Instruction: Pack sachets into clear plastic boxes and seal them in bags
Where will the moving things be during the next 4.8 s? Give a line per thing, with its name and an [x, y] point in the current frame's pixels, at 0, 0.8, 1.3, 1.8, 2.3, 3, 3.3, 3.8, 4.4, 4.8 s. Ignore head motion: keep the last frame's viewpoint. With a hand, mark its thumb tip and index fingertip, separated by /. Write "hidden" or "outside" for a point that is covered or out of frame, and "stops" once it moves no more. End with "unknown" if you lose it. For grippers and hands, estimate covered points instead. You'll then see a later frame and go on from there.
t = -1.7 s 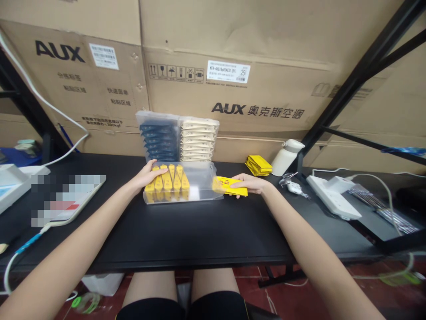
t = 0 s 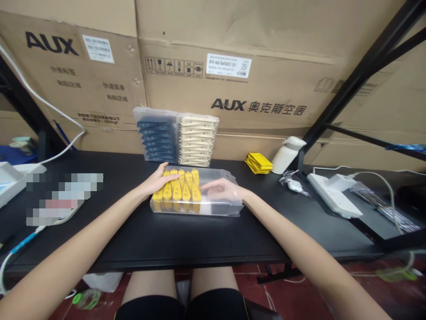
clear plastic box: [194, 192] [184, 185] stops
yellow sachet: [196, 188] [187, 182] stops
yellow sachet: [260, 159] [259, 159] [259, 160] [261, 158] [238, 174] [226, 182] [221, 183] [208, 184] [206, 177] [208, 184]
left hand: [180, 173]/[168, 162] [171, 168]/[161, 159] stops
right hand: [209, 200]/[199, 190] [260, 161]/[259, 160] [257, 164]/[260, 163] [268, 156]/[269, 153] [250, 173]/[245, 163] [240, 182]/[242, 174] [235, 185]/[235, 178] [222, 180]/[218, 178] [218, 172]/[218, 170] [218, 172]/[215, 170]

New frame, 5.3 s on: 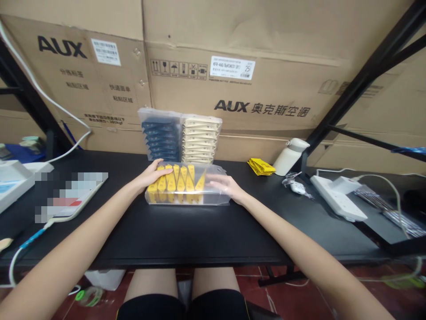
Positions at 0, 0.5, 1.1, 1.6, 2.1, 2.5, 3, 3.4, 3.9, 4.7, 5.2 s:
yellow sachet: [261, 164] [261, 164] [261, 163] [264, 163] [246, 182] [240, 190] [231, 186] [221, 187] [211, 189] [206, 185] [201, 183]
right hand: [209, 184]/[205, 178] [209, 197]/[201, 191] [258, 165]/[263, 159] [264, 165]/[268, 163] [242, 169]/[246, 177] [238, 182]/[237, 186] [239, 183]/[233, 178] [228, 190]/[221, 184] [219, 190]/[208, 175] [209, 191]/[204, 181] [214, 185]/[207, 181]

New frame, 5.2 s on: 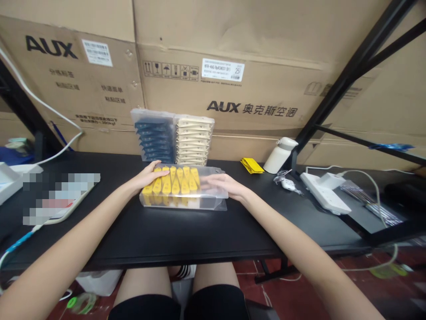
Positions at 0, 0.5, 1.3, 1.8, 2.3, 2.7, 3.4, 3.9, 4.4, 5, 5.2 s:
yellow sachet: [252, 164] [252, 164] [252, 164] [252, 164] [251, 164] [244, 165] [247, 158] [230, 180] [225, 179] [215, 186] [207, 186]
right hand: [208, 183]/[201, 180] [204, 187]/[197, 173] [202, 184]/[201, 179] [237, 165]/[234, 164] [249, 168]/[255, 165] [256, 160]/[253, 163] [253, 156]/[250, 158] [230, 174]/[232, 175] [228, 171]/[229, 173] [220, 183]/[217, 180] [212, 186]/[209, 180]

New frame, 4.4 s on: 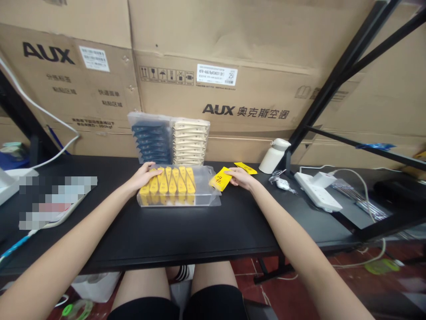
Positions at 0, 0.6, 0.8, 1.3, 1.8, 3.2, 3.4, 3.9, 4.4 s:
yellow sachet: [221, 180] [211, 187] [203, 186] [201, 187] [198, 188] stops
yellow sachet: [246, 168] [246, 168] [246, 168] [246, 168] [246, 168] [243, 167] [245, 168] [243, 156] [228, 167]
right hand: [224, 172]/[225, 174] [216, 183]/[214, 180] [209, 186]/[205, 181] [207, 182]/[205, 179] [207, 178]/[205, 174] [243, 167]/[248, 162] [243, 172]/[254, 167] [244, 157]/[256, 153] [237, 159]/[233, 159]

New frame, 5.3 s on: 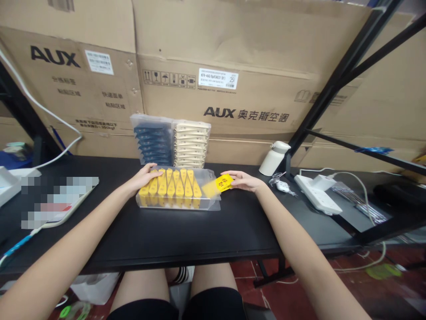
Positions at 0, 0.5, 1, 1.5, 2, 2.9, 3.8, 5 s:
clear plastic box: [178, 189] [178, 190] [178, 189] [178, 189] [178, 189] [179, 188] [179, 189] [185, 178]
yellow sachet: [218, 186] [213, 186] [212, 189] [208, 190] [210, 189] [206, 187] [197, 183] hidden
right hand: [231, 184]/[222, 174] [225, 182]/[218, 175] [219, 178]/[222, 183] [215, 180]/[216, 182] [215, 182]/[215, 182] [212, 179]/[208, 172] [208, 184]/[202, 180] [201, 156]/[196, 154]

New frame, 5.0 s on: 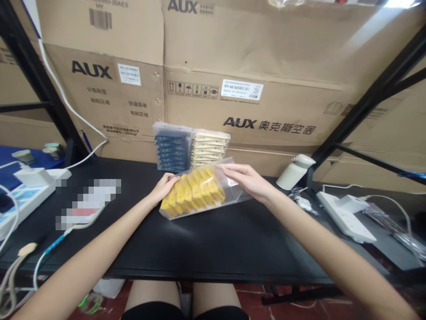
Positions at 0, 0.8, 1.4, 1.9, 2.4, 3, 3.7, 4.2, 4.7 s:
clear plastic box: [202, 189] [218, 184] [227, 188] [231, 185] [233, 182] [232, 184] stops
left hand: [180, 176]/[178, 179] [200, 169]/[209, 161] [221, 171]/[229, 174] [224, 169]/[235, 173] [230, 175]/[240, 173] [225, 171]/[240, 168] [220, 170]/[239, 167] [223, 177]/[240, 170] [231, 183]/[237, 175]
right hand: [222, 171]/[216, 167] [250, 177]/[235, 176] [246, 176]/[239, 166] [236, 191]/[241, 168] [233, 189]/[239, 172] [229, 179]/[247, 156] [241, 185]/[236, 171] [239, 187]/[244, 175] [237, 184]/[252, 174]

